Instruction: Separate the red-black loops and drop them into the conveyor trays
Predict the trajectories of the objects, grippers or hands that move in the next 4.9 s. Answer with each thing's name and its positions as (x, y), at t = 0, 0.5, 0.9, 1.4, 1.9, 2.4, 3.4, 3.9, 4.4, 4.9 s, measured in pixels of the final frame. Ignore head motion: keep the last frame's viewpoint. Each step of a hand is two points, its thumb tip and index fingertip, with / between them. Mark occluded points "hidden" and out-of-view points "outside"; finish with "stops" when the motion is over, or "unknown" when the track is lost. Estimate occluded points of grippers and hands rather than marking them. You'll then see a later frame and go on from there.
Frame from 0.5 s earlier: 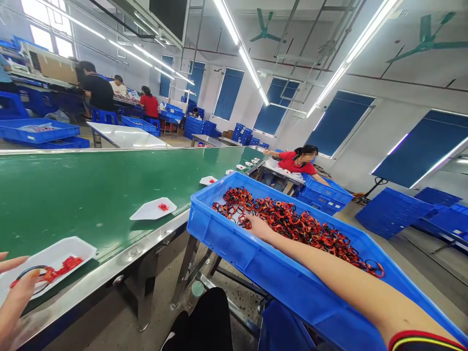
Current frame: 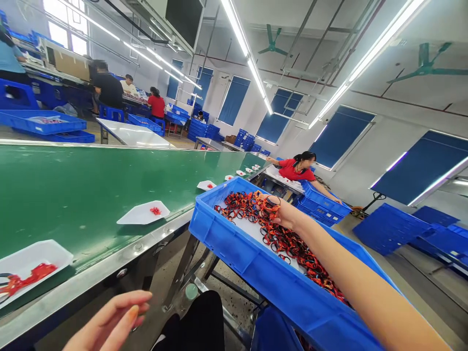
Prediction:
bunch of red-black loops: (268, 208) outside outside outside outside outside outside outside outside outside
red-black loop: hidden hidden hidden hidden hidden hidden hidden hidden (64, 249) outside
right hand: (260, 196)/(254, 203) outside outside outside outside outside outside outside (114, 237)/(117, 239) outside

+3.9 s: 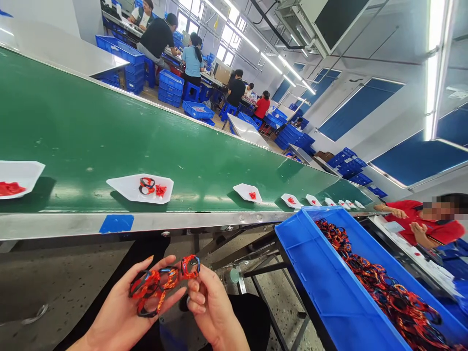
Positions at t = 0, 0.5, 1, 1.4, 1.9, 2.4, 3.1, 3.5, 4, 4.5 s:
bunch of red-black loops: (153, 288) (155, 283) (157, 286) (154, 291) (152, 294) (151, 295) (149, 302) (133, 327) (125, 303) (133, 295)
red-black loop: (190, 266) (238, 193) (228, 187) stops
red-black loop: hidden hidden hidden (190, 270) (200, 264) (199, 260) (245, 199) stops
left hand: (160, 265)/(165, 259) (161, 258)/(174, 249) (166, 260)/(178, 250) (167, 263)/(180, 253) (164, 264)/(179, 255) (163, 265)/(178, 255) (156, 261)/(166, 283) (160, 272)/(171, 289) (161, 293)/(162, 283) (158, 281)/(156, 288)
right hand: (198, 265)/(192, 272) (241, 199)/(238, 201) (173, 290)/(170, 266) (191, 284)/(183, 279) (201, 269)/(195, 273) (204, 262)/(197, 269) (180, 274)/(173, 257) (177, 271)/(171, 274) (166, 285)/(162, 286) (175, 291)/(173, 283)

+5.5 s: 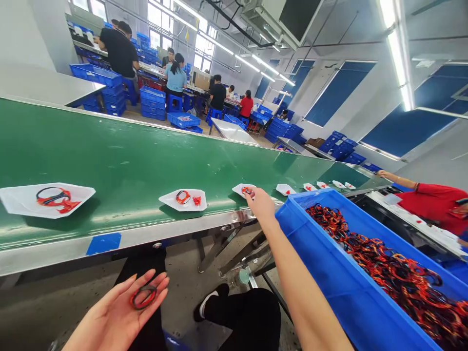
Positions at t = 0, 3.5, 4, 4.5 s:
bunch of red-black loops: (144, 295) (236, 194) (236, 194) hidden
red-black loop: (249, 192) (163, 197) (163, 197) hidden
left hand: (142, 281)/(153, 270) (149, 259)/(152, 233) (144, 263)/(151, 236) (200, 250)/(215, 246)

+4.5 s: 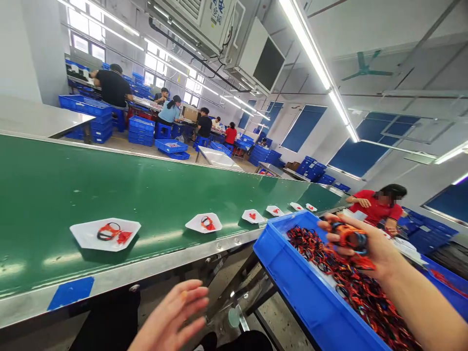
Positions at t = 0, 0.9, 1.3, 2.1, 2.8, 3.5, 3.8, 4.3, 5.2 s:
bunch of red-black loops: (349, 239) outside outside outside outside outside outside outside outside
red-black loop: hidden hidden (177, 337) (187, 333) (186, 327) (186, 234) stops
red-black loop: hidden hidden hidden hidden hidden hidden hidden outside (209, 220)
left hand: (181, 288)/(197, 282) outside outside outside outside (131, 331)/(146, 321) (137, 336)/(151, 322) (143, 345)/(155, 335) (125, 335)/(141, 317)
right hand: (339, 215)/(328, 216) outside/(146, 346) (189, 331)/(178, 334) outside/(204, 304) (181, 350)/(207, 298) (157, 350)/(159, 318) outside/(151, 343) outside/(175, 335) (212, 218)/(214, 214)

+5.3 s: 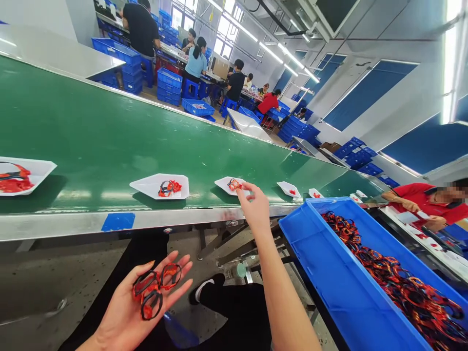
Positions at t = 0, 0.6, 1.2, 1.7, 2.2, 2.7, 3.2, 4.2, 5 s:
bunch of red-black loops: (154, 288) (154, 303) (157, 304) (163, 304) (162, 306) (165, 312) (165, 323) (160, 298) (163, 299)
red-black loop: (234, 184) (221, 186) stops
red-black loop: (170, 276) (195, 281) (208, 277) (223, 262) (272, 183) (254, 193) stops
red-black loop: hidden hidden hidden hidden hidden hidden (184, 301) (184, 282) (183, 290)
left hand: (159, 264)/(173, 253) (169, 272)/(183, 258) (173, 274)/(184, 261) (181, 276)/(185, 271) (182, 276)/(180, 281) (175, 269)/(186, 287) (182, 283)/(191, 288) (186, 289)/(180, 259) (191, 299)/(187, 263)
right hand: (239, 191)/(239, 186) (195, 287)/(191, 293) (214, 273)/(205, 281) (225, 262)/(215, 272) (266, 186)/(266, 182) (171, 319)/(168, 295) (192, 299)/(189, 294) (189, 294)/(192, 269) (189, 287)/(182, 278)

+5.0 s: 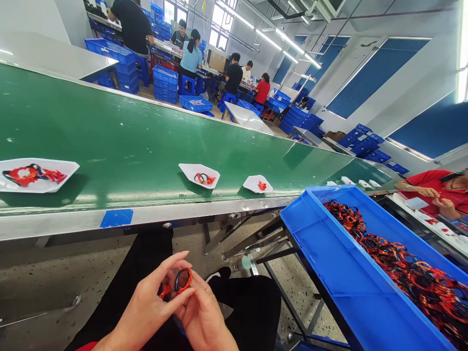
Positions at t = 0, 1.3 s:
bunch of red-black loops: (164, 290) (191, 271)
red-black loop: (183, 281) (232, 183)
left hand: (192, 289)/(187, 255) (172, 259)/(189, 255)
right hand: (190, 278)/(183, 270) (198, 264)/(192, 264)

